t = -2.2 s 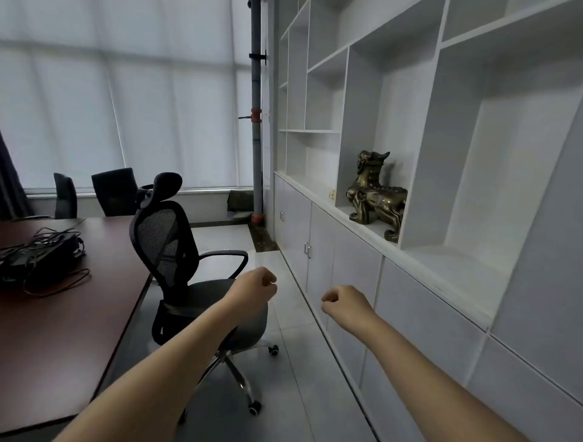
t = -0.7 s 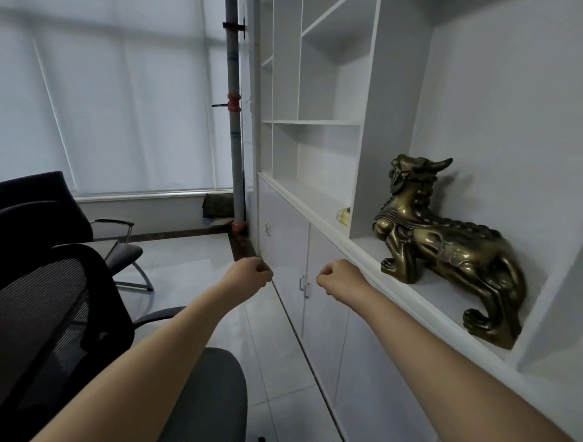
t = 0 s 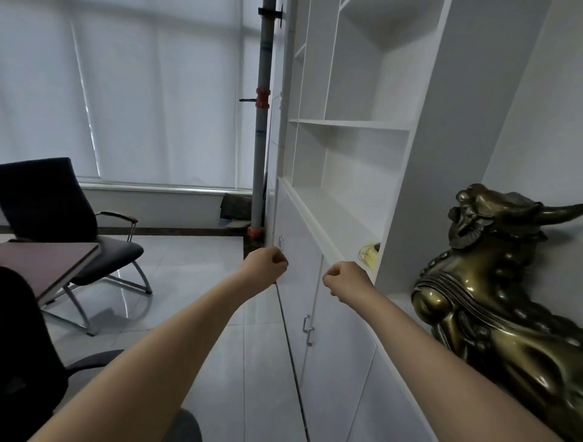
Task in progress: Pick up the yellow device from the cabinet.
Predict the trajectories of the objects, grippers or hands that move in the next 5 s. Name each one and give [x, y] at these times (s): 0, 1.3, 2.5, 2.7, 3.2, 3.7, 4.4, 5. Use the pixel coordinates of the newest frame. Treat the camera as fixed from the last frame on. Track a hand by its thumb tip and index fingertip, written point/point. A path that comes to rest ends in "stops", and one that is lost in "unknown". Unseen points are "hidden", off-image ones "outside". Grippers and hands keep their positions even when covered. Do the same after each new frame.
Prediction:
yellow record-player-style device with white cable: [372, 255] [372, 255] [378, 244] [378, 245] [374, 237] [371, 227] [370, 213] [341, 190]
left hand: [284, 262]/[285, 262] [319, 196]/[322, 197] [386, 243]/[389, 248] [384, 243]/[389, 251] [385, 239]/[391, 246] [383, 231]/[388, 233] [381, 219]/[388, 220] [352, 196]/[355, 197]
right hand: [329, 280]/[328, 286] [338, 210]/[337, 213] [394, 249]/[410, 270] [390, 248]/[399, 273] [385, 243]/[397, 257] [388, 239]/[391, 244] [380, 224]/[398, 236] [350, 199]/[363, 205]

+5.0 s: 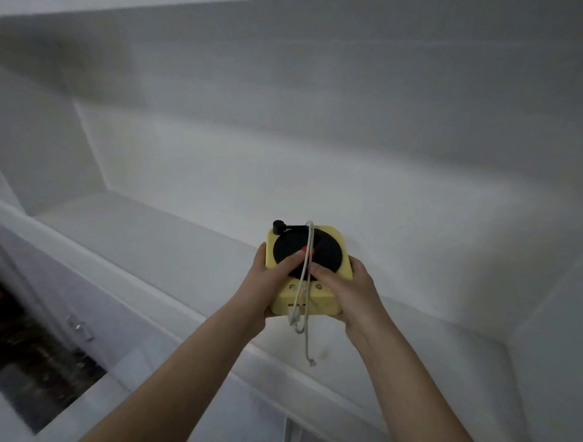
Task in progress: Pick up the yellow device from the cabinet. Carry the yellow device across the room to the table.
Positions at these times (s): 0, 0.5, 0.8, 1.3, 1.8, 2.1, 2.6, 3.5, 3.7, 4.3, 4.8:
yellow record-player-style device with white cable: [307, 267] outside outside outside outside outside outside hidden hidden hidden hidden
left hand: [306, 250]/[295, 240] [64, 271]/[58, 262] outside outside outside outside outside unknown
right hand: [307, 262]/[326, 252] [67, 277]/[109, 257] outside outside outside outside outside unknown

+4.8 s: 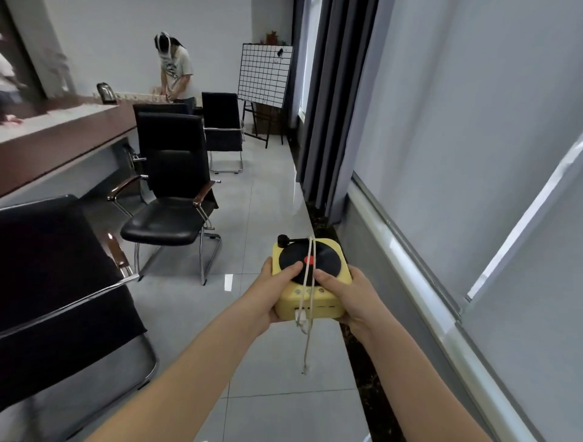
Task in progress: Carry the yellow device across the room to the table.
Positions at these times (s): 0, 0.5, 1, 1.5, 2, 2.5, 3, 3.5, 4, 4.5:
yellow record-player-style device with white cable: [310, 276] [304, 221] [289, 176] [292, 161] [296, 148] [285, 134] [280, 127] [283, 118] [279, 114] [273, 106]
left hand: [301, 262]/[290, 258] [299, 210]/[287, 211] [284, 168]/[277, 170] [287, 154]/[282, 157] [292, 142]/[287, 145] [282, 130]/[278, 132] [277, 122]/[273, 125] [280, 114]/[278, 116] [277, 111]/[274, 113] [271, 103]/[269, 106]
right hand: [310, 272]/[323, 264] [305, 214]/[311, 213] [290, 169]/[295, 171] [292, 155]/[296, 157] [296, 141]/[300, 144] [286, 130]/[288, 132] [280, 123]/[283, 126] [283, 114]/[286, 116] [279, 111]/[282, 114] [273, 103]/[276, 105]

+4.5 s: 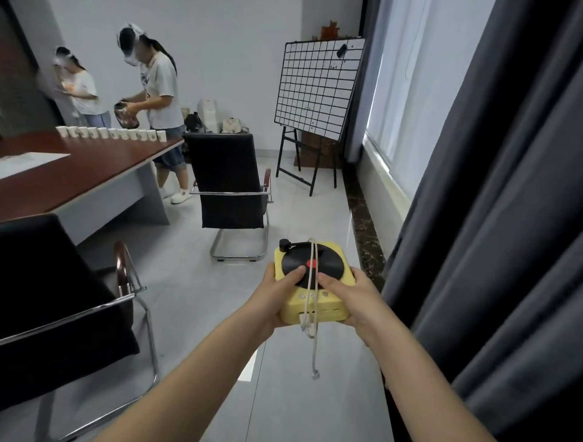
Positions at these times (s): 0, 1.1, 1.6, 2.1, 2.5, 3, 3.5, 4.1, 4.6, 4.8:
yellow record-player-style device with white cable: [312, 280] [307, 168] [298, 148] [306, 138] [314, 130] [317, 123] [315, 114] [308, 107] [293, 107] [285, 104]
left hand: [304, 266]/[296, 265] [303, 161]/[297, 165] [296, 141]/[292, 146] [303, 133]/[299, 137] [312, 126]/[308, 129] [315, 120]/[311, 123] [312, 112]/[310, 114] [306, 105]/[303, 107] [291, 104]/[288, 107] [283, 101]/[280, 104]
right hand: [314, 274]/[328, 265] [308, 161]/[314, 164] [297, 141]/[304, 144] [305, 133]/[309, 134] [314, 125]/[316, 127] [316, 119]/[318, 121] [315, 111]/[317, 111] [309, 104]/[310, 104] [294, 104]/[294, 105] [286, 100]/[286, 104]

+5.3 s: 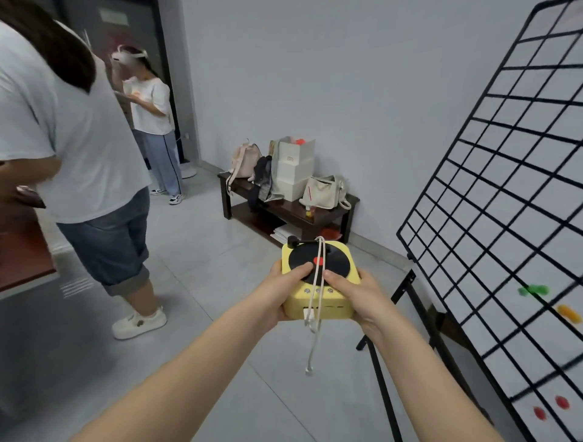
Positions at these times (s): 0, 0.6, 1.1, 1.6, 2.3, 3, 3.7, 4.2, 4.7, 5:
yellow record-player-style device with white cable: [319, 277] [312, 196] [289, 164] [266, 148] [229, 137] [181, 122] [138, 115] [99, 110] [62, 108] [35, 106]
left hand: [312, 263]/[298, 261] [308, 188]/[297, 192] [285, 159]/[278, 163] [262, 144]/[257, 149] [226, 134]/[220, 139] [178, 118]/[173, 123] [136, 111]/[130, 116] [96, 106]/[91, 111] [60, 104]/[53, 110] [32, 102]/[26, 107]
right hand: [316, 270]/[329, 267] [312, 189]/[317, 191] [290, 158]/[293, 158] [266, 144]/[269, 142] [229, 132]/[229, 135] [181, 115]/[181, 121] [138, 111]/[138, 115] [98, 106]/[98, 109] [62, 104]/[61, 107] [34, 101]/[31, 105]

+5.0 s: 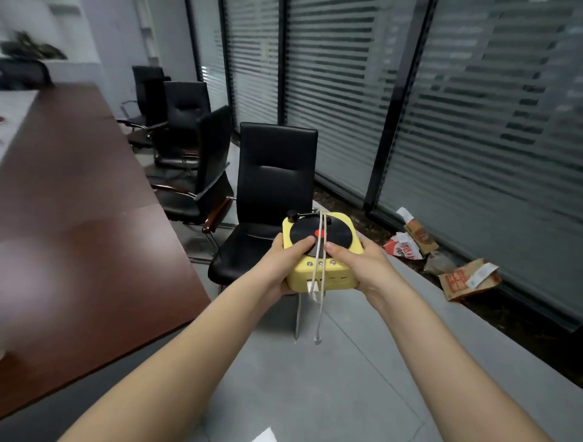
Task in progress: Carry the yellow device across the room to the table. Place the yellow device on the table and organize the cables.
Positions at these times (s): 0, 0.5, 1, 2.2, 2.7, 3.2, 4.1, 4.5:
yellow record-player-style device with white cable: [322, 250] [267, 189] [206, 163] [92, 163] [44, 169] outside outside outside
left hand: [317, 238]/[307, 236] [261, 181]/[253, 185] [201, 156]/[194, 161] [85, 157]/[73, 168] [36, 162]/[16, 178] outside outside outside
right hand: [319, 242]/[333, 235] [265, 181]/[274, 182] [203, 155]/[211, 158] [93, 156]/[89, 158] [45, 160]/[42, 163] outside outside outside

